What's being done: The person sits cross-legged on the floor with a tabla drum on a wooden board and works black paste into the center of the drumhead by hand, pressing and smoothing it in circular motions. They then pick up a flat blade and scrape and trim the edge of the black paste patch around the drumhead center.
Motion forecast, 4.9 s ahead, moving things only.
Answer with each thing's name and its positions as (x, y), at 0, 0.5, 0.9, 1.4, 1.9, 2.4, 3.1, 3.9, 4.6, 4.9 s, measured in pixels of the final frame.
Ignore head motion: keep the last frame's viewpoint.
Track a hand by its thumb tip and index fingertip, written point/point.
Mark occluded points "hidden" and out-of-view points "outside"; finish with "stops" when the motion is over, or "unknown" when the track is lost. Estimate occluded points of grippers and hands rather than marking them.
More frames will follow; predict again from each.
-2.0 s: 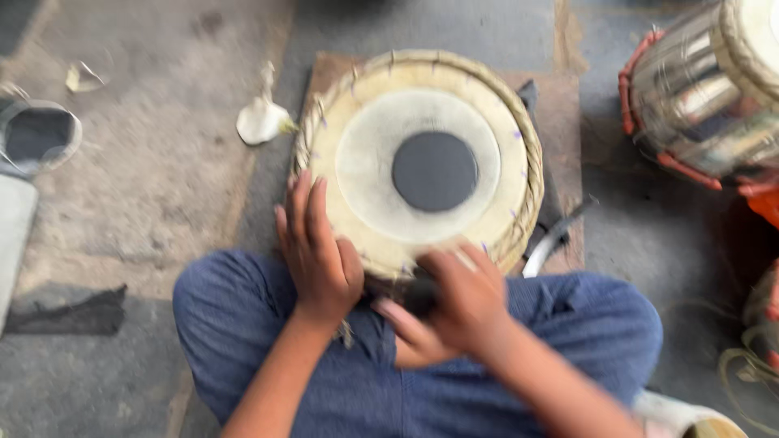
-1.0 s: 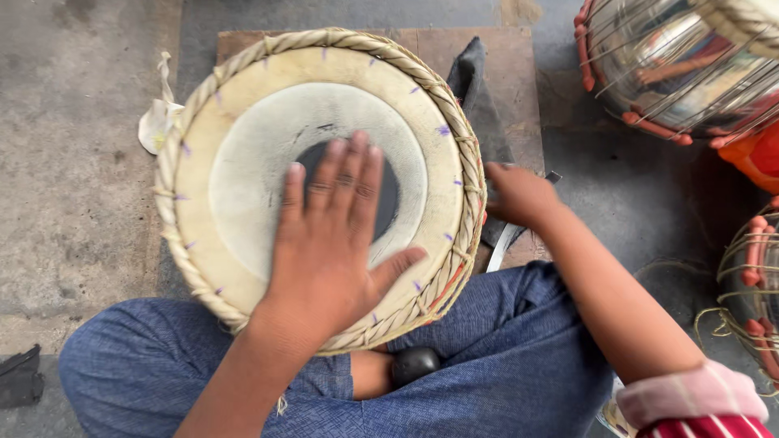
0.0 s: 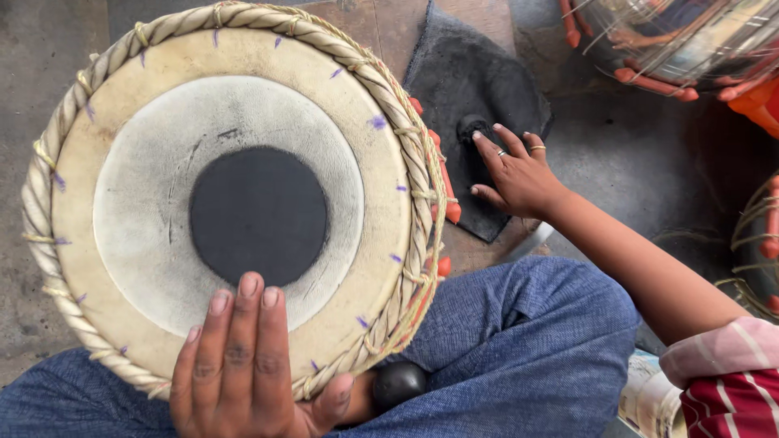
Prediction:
tabla drum with cream head and braided rim: (231, 203) (226, 221) (224, 217) (223, 216) (219, 223) (214, 231) (216, 224) (214, 227) (209, 228) (202, 238)
lump of black paste: (472, 130) (472, 130) (469, 137) (472, 140) (471, 141) (472, 145) (471, 144) (470, 142) (471, 143) (472, 149)
left hand: (337, 370)/(267, 293) (336, 389)/(267, 321) (329, 392)/(266, 328) (334, 381)/(275, 322) (327, 392)/(270, 331) (297, 387)/(263, 343) (315, 397)/(258, 339) (258, 357)/(258, 342) (257, 363)/(255, 350) (264, 365)/(263, 355)
right hand: (471, 190)/(475, 131) (467, 204)/(470, 150) (472, 195)/(483, 137) (474, 195)/(483, 139) (474, 210)/(483, 152) (476, 211)/(485, 144) (483, 200)/(488, 153) (478, 197)/(483, 139) (472, 197)/(479, 139) (479, 207)/(481, 143)

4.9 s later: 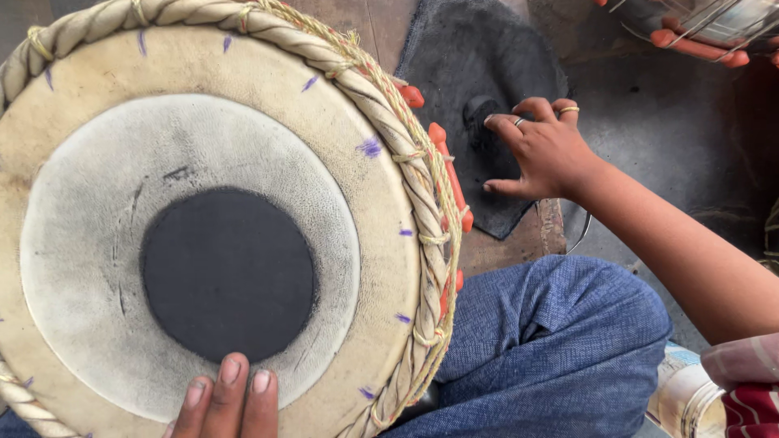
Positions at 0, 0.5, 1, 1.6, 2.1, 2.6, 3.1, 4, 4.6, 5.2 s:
tabla drum with cream head and braided rim: (192, 246) (218, 228) (260, 228) (296, 246) (297, 236) (296, 236) (293, 239) (298, 235) (301, 234) (307, 232)
lump of black paste: (483, 124) (507, 127) (501, 199) (316, 241) (321, 265) (340, 246) (319, 250) (328, 254) (332, 249) (310, 258)
left hand: (272, 375)/(271, 365) (353, 402)/(279, 345) (314, 310)/(261, 272) (155, 227)/(166, 95) (187, 207)/(171, 85) (182, 195)/(171, 84) (171, 189)/(170, 87) (157, 168)/(169, 77) (161, 168)/(172, 82) (177, 170)/(174, 83)
right hand: (490, 185)/(491, 114) (558, 135)/(524, 106) (703, 241)/(559, 118) (334, 409)/(343, 241) outside/(339, 288) outside/(370, 268) outside/(344, 253) outside/(344, 291) outside/(344, 256) outside/(354, 245)

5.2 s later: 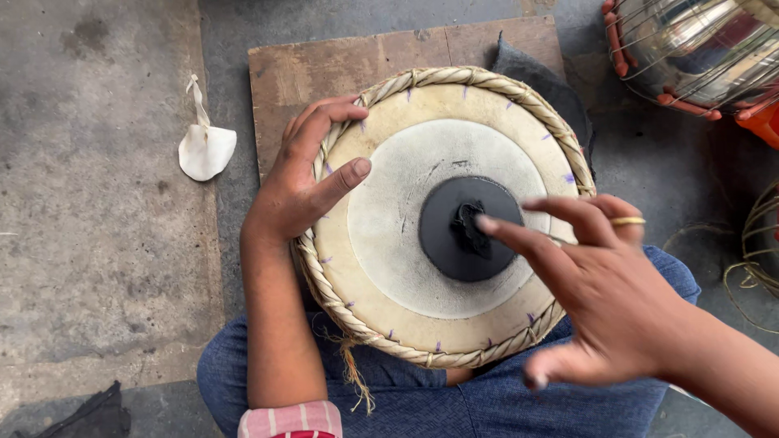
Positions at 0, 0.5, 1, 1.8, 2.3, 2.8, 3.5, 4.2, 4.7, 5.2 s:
lump of black paste: (471, 227) (468, 236) (470, 233) (470, 227) (461, 230) (455, 234) (456, 219) (453, 220) (457, 221) (445, 222)
left hand: (372, 170)/(362, 116) (382, 193)/(365, 122) (376, 201)/(358, 126) (377, 193)/(357, 125) (374, 189)/(355, 124) (364, 175)/(353, 127) (367, 171)/(348, 121) (330, 129)/(350, 117) (317, 122)/(347, 122) (319, 128)/(344, 125)
right hand: (522, 380)/(494, 222) (465, 362)/(496, 219) (461, 412)/(479, 259) (433, 411)/(458, 265) (428, 346)/(464, 232) (439, 329)/(483, 224) (410, 381)/(446, 254) (437, 330)/(485, 204) (445, 333)/(496, 216) (428, 321)/(469, 209)

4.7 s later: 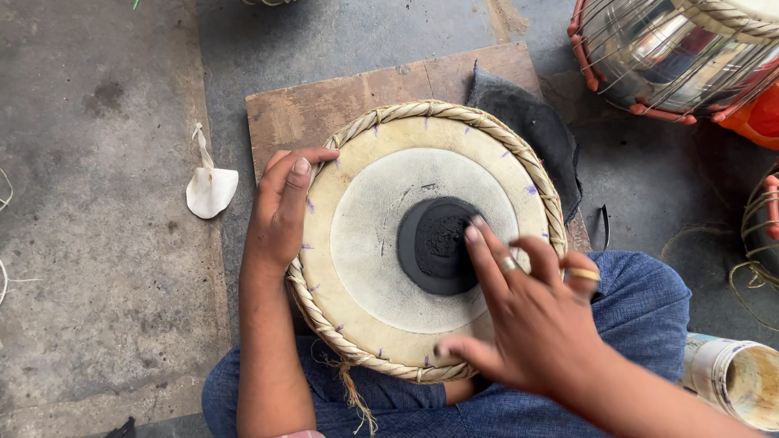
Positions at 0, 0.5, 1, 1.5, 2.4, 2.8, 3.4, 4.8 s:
lump of black paste: (444, 240) (434, 242) (447, 235) (421, 211) (424, 212) (423, 212) (415, 214) (410, 213)
left hand: (302, 159)/(332, 156) (304, 164)/(329, 159) (320, 178)/(323, 159) (353, 179)/(327, 126) (354, 177)/(333, 135) (356, 191)/(328, 145) (337, 184)/(326, 148) (327, 185)/(325, 148)
right hand: (436, 350)/(477, 233) (422, 339)/(452, 228) (449, 379)/(471, 287) (480, 151)/(490, 87) (436, 335)/(432, 225) (424, 380)/(440, 237) (406, 311)/(436, 191) (392, 314)/(420, 190)

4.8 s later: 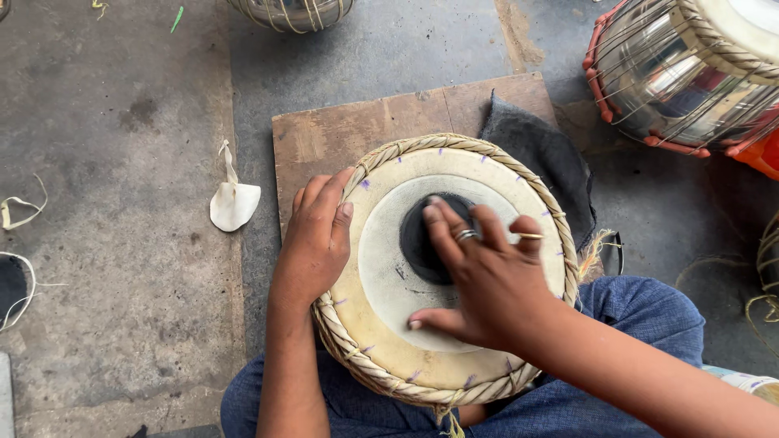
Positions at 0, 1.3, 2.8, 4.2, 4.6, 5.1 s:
lump of black paste: (428, 237) (439, 233) (435, 237) (425, 252) stops
right hand: (407, 335)/(439, 215) (418, 408)/(438, 267) (425, 332)/(463, 220) (430, 385)/(454, 258) (427, 358)/(461, 243) (418, 386)/(450, 251)

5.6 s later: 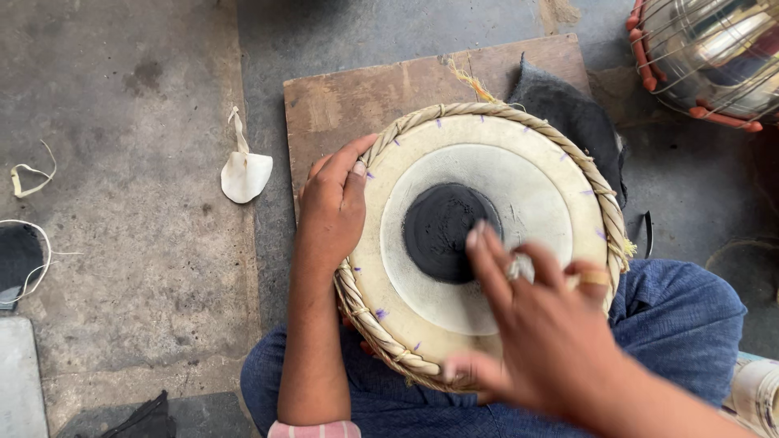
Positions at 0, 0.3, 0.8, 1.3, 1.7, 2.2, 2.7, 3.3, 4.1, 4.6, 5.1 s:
lump of black paste: (448, 231) (437, 231) (443, 227) (446, 223) (450, 229) (448, 233) (448, 237) (467, 260) (463, 259) stops
left hand: (357, 170)/(367, 137) (360, 169)/(369, 135) (361, 173)/(367, 140) (359, 173)/(364, 145) (361, 173)/(367, 145) (358, 178)/(367, 148) (358, 183)/(364, 151) (336, 154)/(322, 153) (375, 152)/(366, 120) (376, 155)/(367, 120) (371, 158)/(375, 127)
right hand: (436, 365)/(474, 227) (419, 330)/(439, 212) (418, 330)/(435, 215) (414, 340)/(432, 224) (409, 393)/(440, 257) (429, 375)/(472, 248) (436, 353)/(484, 231) (572, 176)/(618, 116) (498, 317)/(482, 238) (490, 391)/(477, 275) (467, 349)/(496, 229)

